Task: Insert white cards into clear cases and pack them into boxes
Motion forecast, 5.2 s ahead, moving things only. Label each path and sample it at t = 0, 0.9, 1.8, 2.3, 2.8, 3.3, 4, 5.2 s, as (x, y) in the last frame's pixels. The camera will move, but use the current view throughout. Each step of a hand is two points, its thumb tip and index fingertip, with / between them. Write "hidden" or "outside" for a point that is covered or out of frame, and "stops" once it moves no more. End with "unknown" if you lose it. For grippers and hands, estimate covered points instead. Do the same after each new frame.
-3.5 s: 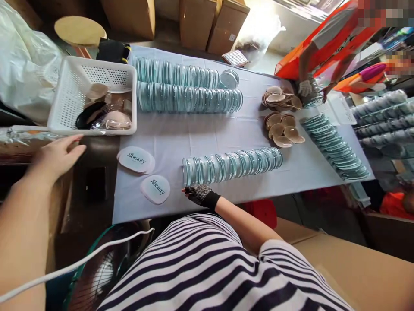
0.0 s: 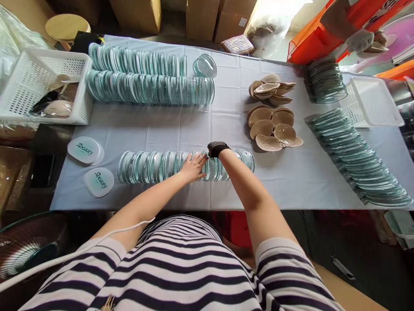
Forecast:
left hand: (206, 173)/(208, 158) (205, 174)/(207, 158) (218, 173)/(219, 157) (219, 174)/(220, 157) (219, 173)/(220, 156) (219, 174)/(219, 157) (217, 174)/(219, 158) (231, 171)/(228, 156)
right hand: (210, 154)/(210, 151) (208, 185)/(207, 184) (222, 155)/(221, 152) (223, 155)/(223, 154) (228, 168)/(228, 164) (225, 162)/(225, 159) (220, 186)/(218, 184) (233, 162)/(231, 161)

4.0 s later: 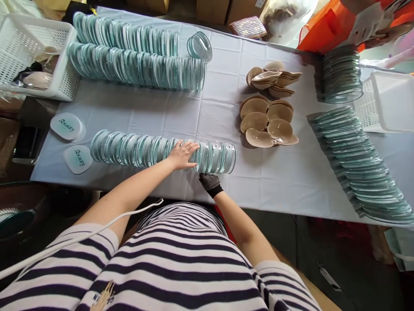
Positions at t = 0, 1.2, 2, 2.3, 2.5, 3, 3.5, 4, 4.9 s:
left hand: (196, 164)/(200, 147) (212, 163)/(212, 146) (221, 165)/(225, 147) (222, 165)/(225, 148) (222, 166)/(225, 149) (214, 164)/(219, 147) (81, 170)/(74, 166) (76, 134)/(76, 133) (75, 134)/(70, 125)
right hand: (201, 177)/(200, 175) (215, 152)/(214, 151) (231, 146)/(231, 145) (227, 149)/(226, 149) (227, 169)/(227, 170) (220, 181)/(217, 183) (97, 142)/(100, 140) (76, 120)/(92, 113) (78, 125)/(79, 117)

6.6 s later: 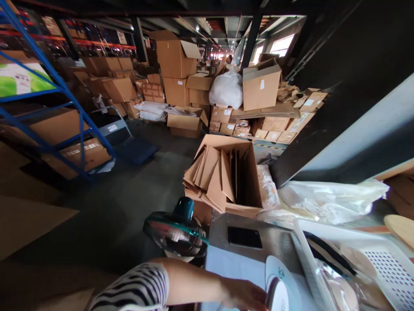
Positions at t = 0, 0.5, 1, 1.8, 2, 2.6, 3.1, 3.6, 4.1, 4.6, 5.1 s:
stack of white oval cards: (278, 295) outside outside outside outside hidden hidden hidden hidden hidden hidden
left hand: outside outside (252, 309)/(256, 305) outside outside unknown

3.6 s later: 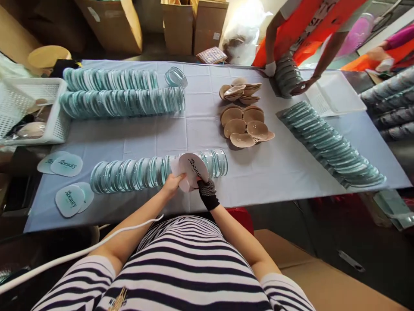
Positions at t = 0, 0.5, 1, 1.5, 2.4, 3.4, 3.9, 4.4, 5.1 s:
stack of white oval cards: (182, 171) (227, 144) (220, 145) (220, 146) (210, 154) (206, 147) (205, 147) (199, 158) (193, 148)
white oval Sbeauty card: (194, 168) (231, 181) (224, 173) (222, 170) hidden hidden hidden hidden hidden
white oval Sbeauty card: hidden hidden hidden hidden (219, 152) (216, 170) hidden hidden hidden
white oval Sbeauty card: hidden hidden hidden hidden hidden hidden hidden (206, 155) (204, 175)
left hand: (187, 172)/(186, 170) (218, 144)/(218, 141) (216, 145)/(217, 144) (216, 146)/(217, 144) (211, 155)/(211, 152) (201, 149)/(201, 145) (202, 148)/(201, 145) (197, 157)/(196, 154) (189, 148)/(189, 145)
right hand: (201, 176)/(201, 173) (236, 187)/(234, 189) (230, 174)/(230, 176) (224, 174)/(223, 175) (223, 157)/(226, 150) (216, 177)/(216, 179) (212, 173)/(209, 173) (208, 164)/(207, 158) (202, 181)/(205, 181)

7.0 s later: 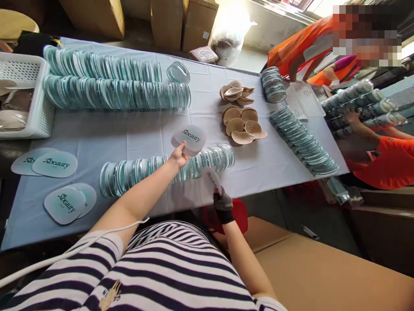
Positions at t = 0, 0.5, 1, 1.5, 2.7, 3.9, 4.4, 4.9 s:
stack of white oval cards: (188, 140) (193, 145) (193, 144) (187, 150) (180, 145) (169, 155) (168, 145) (166, 146)
white oval Sbeauty card: (212, 181) (206, 168) hidden hidden hidden hidden hidden hidden
white oval Sbeauty card: hidden hidden hidden (196, 147) (191, 169) hidden hidden hidden
white oval Sbeauty card: hidden hidden hidden hidden hidden (191, 152) (182, 176) (176, 171)
left hand: (185, 142)/(186, 139) (190, 145)/(189, 141) (190, 145)/(189, 142) (190, 150)/(189, 148) (177, 147)/(176, 143) (169, 154)/(168, 151) (164, 147)/(164, 144) (163, 148)/(163, 146)
right hand: (216, 188)/(217, 186) (205, 175)/(206, 175) (198, 172)/(197, 174) (201, 154)/(202, 146) (194, 179)/(193, 180) (195, 164)/(194, 163) (188, 188)/(188, 183) (178, 180)/(180, 178)

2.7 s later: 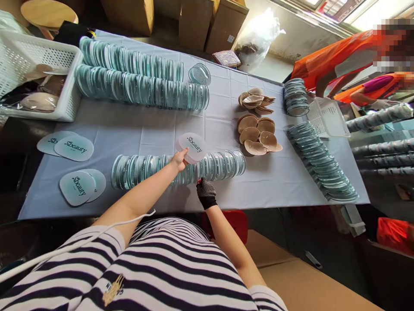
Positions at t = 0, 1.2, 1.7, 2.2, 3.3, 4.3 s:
stack of white oval cards: (192, 147) (180, 155) (180, 145) (178, 145) (182, 151) (165, 141)
white oval Sbeauty card: hidden (202, 156) (189, 178) (184, 172) hidden hidden
white oval Sbeauty card: hidden hidden hidden hidden (189, 149) (188, 182)
left hand: (188, 148)/(188, 144) (181, 154)/(180, 151) (176, 147)/(176, 143) (175, 147)/(175, 145) (179, 151)/(180, 148) (162, 144)/(163, 141)
right hand: (200, 183)/(199, 183) (204, 169)/(203, 167) (194, 191)/(194, 186) (184, 181)/(186, 180) (196, 162)/(197, 159) (190, 191)/(193, 187)

